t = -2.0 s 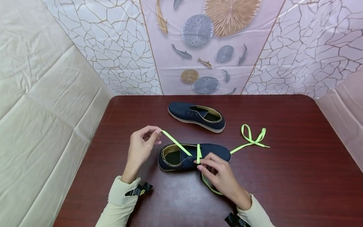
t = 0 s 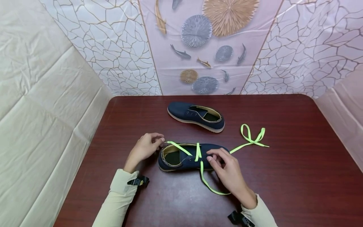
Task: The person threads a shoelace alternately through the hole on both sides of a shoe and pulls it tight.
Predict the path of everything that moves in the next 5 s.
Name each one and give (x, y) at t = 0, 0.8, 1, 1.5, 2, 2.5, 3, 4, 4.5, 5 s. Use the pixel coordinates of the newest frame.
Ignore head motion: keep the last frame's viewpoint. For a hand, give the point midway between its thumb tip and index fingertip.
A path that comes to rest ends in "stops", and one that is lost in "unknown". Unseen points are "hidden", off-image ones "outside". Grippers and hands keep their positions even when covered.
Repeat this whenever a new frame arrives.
neon green shoelace: (199, 153) (199, 155) (199, 155) (199, 155) (198, 153) (198, 155) (198, 156) (204, 170) (203, 164) (204, 163)
left hand: (168, 138) (174, 131) (177, 133) (186, 146) (209, 168) (214, 178) (211, 174) (206, 172) (202, 168) (203, 167)
right hand: (211, 156) (208, 183) (210, 186) (217, 182) (221, 182) (223, 181) (238, 167) (244, 167) (246, 153) (242, 137)

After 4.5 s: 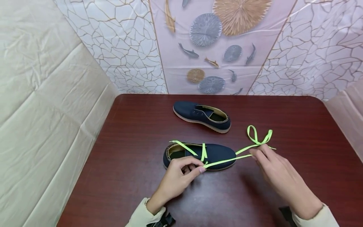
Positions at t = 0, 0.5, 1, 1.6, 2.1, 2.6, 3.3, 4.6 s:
neon green shoelace: (210, 165) (210, 164) (216, 165) (218, 158) (207, 158) (208, 154) stops
left hand: (209, 168) (210, 168) (215, 172) (225, 179) (223, 182) (197, 147) (197, 143) (201, 146)
right hand: (254, 155) (249, 139) (236, 128) (211, 130) (204, 136) (204, 138) (203, 139) (203, 143)

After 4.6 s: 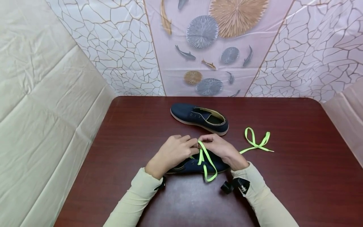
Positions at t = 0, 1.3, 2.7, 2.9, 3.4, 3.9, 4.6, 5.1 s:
neon green shoelace: (205, 156) (203, 154) (198, 154) stops
left hand: (198, 149) (196, 147) (187, 138) (187, 138) (189, 147) (187, 145) (184, 140) (188, 147)
right hand: (200, 146) (200, 138) (204, 150) (204, 150) (203, 145) (204, 144) (202, 142) (205, 145)

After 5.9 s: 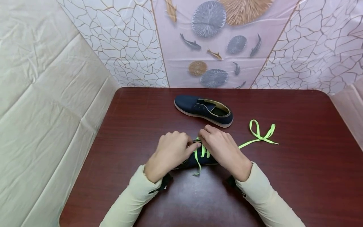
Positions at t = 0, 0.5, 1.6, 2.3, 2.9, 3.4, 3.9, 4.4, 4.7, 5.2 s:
neon green shoelace: (199, 153) (199, 152) (198, 149) (199, 148) (200, 149) (199, 149) stops
left hand: (197, 149) (193, 149) (191, 153) (194, 154) (197, 152) (194, 150) (190, 147) (186, 144) (188, 142) (198, 148)
right hand: (205, 140) (206, 139) (207, 141) (208, 144) (209, 147) (211, 143) (211, 143) (208, 139) (208, 136) (203, 150)

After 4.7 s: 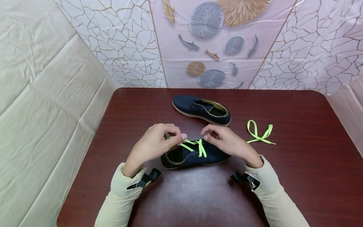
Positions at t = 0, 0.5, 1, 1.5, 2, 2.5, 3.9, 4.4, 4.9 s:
left hand: (186, 142) (196, 148) (199, 147) (202, 144) (202, 142) (201, 139) (197, 150) (197, 150) (197, 153)
right hand: (206, 136) (201, 150) (200, 158) (201, 152) (202, 158) (203, 153) (208, 158) (204, 159) (204, 157)

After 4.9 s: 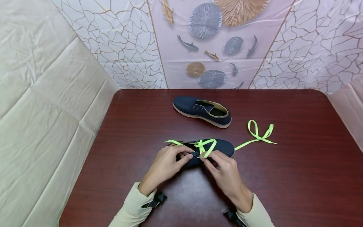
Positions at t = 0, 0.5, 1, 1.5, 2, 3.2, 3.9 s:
neon green shoelace: (202, 147) (200, 147) (199, 146) (198, 148) (197, 148) (200, 149) (196, 152)
left hand: (197, 154) (198, 156) (198, 157) (197, 157) (198, 158) (199, 159) (192, 164)
right hand: (204, 157) (205, 153) (203, 150) (203, 151) (203, 154) (209, 139) (198, 143)

